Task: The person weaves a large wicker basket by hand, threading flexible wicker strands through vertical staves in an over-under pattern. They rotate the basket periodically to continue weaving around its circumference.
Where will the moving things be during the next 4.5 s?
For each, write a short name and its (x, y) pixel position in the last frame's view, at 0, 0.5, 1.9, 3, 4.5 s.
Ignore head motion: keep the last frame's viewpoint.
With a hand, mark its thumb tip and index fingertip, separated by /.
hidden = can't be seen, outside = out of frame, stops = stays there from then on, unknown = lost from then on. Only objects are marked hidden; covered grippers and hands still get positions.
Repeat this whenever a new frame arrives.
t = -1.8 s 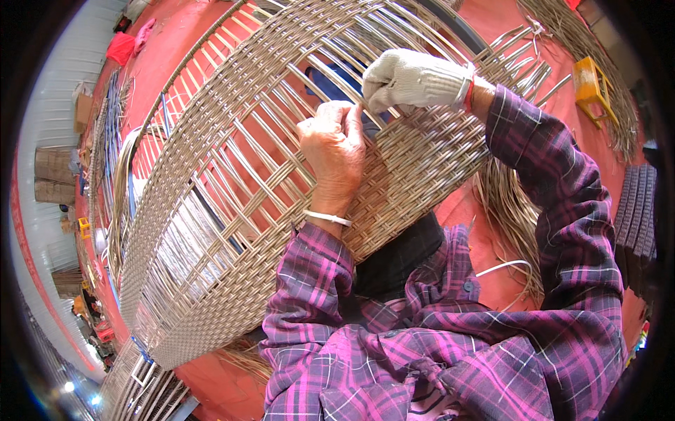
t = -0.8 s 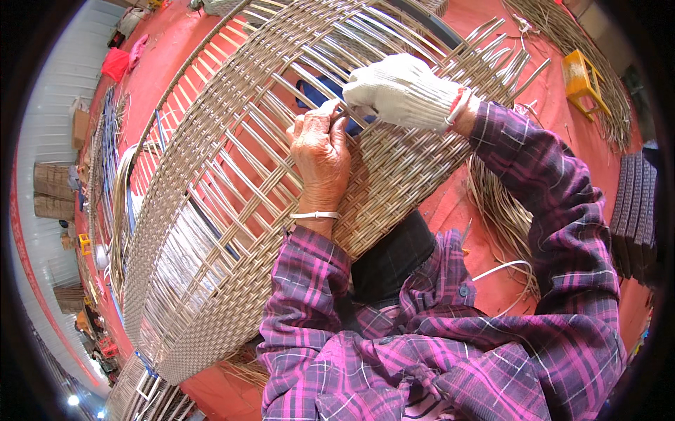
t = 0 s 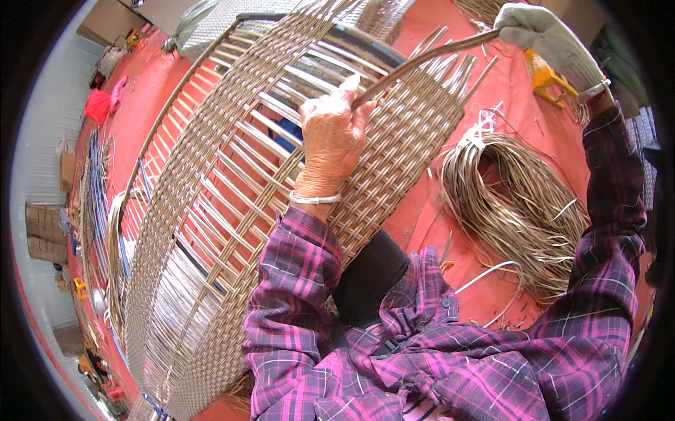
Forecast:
flexible brown wicker weaving strands: (388, 82) (324, 163) (322, 115) (321, 94) (346, 67)
left hand: (365, 104)/(357, 84) (296, 200)/(304, 169) (318, 116)/(314, 122) (315, 98)/(309, 105) (345, 76)/(338, 88)
right hand: (492, 10)/(492, 9) (354, 133)/(351, 135) (330, 117)/(331, 115) (352, 94)/(349, 82) (369, 60)/(364, 54)

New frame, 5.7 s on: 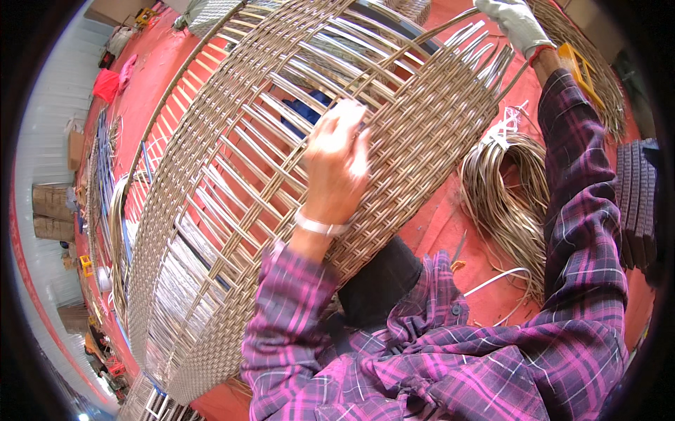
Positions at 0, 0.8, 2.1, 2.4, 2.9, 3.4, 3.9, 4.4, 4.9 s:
flexible brown wicker weaving strands: (378, 72) (333, 117) (335, 131) (339, 131) (351, 104) (304, 87) (280, 85) (221, 169) (221, 169)
left hand: (362, 130)/(361, 108) (294, 196)/(283, 178) (313, 187)/(310, 175) (310, 191)/(306, 176) (303, 191)/(303, 177) (266, 148)/(264, 144) (256, 142)/(253, 132) (268, 235)/(249, 213) (284, 258)/(262, 240)
right hand: outside (435, 26)/(424, 20) (372, 135)/(370, 98) (376, 125)/(384, 86) (383, 105)/(398, 67) (344, 70)/(374, 53) (324, 47)/(355, 43) (305, 213)/(284, 175) (289, 245)/(288, 216)

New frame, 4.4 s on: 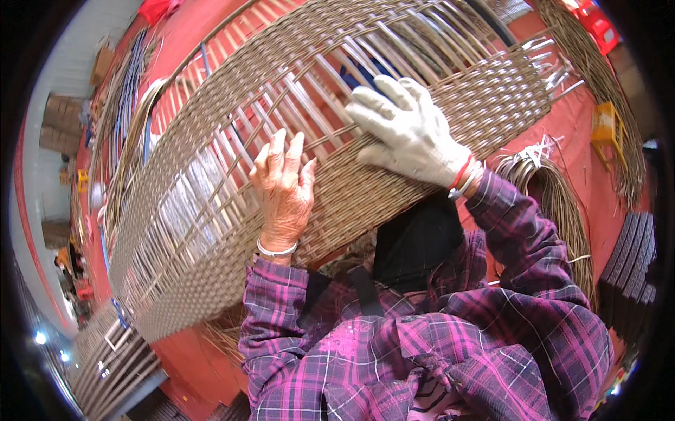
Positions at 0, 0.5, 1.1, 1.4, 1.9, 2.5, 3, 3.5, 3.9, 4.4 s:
large woven wicker basket frame: (285, 137) (285, 137) (285, 137) (285, 137) (285, 137) (285, 137) (285, 137) (285, 137) (244, 169) (252, 175)
flexible brown wicker weaving strands: (311, 68) (311, 68) (311, 68) (276, 127) (260, 110) (203, 164) stops
left hand: (311, 165)/(302, 135) (319, 193)/(305, 167) (279, 189)/(266, 172) (261, 182)/(257, 167) (257, 169)/(252, 146) (256, 235)/(233, 218) (220, 240)/(202, 230) (220, 270)/(198, 267) (219, 301)/(217, 292) (306, 271)/(303, 266)
right hand: (363, 150)/(358, 106) (335, 177)/(344, 148) (348, 150)/(335, 118) (302, 140)/(298, 128) (287, 122)/(285, 103) (275, 219)/(244, 199) (240, 262)/(211, 234) (239, 264)/(230, 236) (232, 252)/(231, 234) (317, 126)/(322, 117)

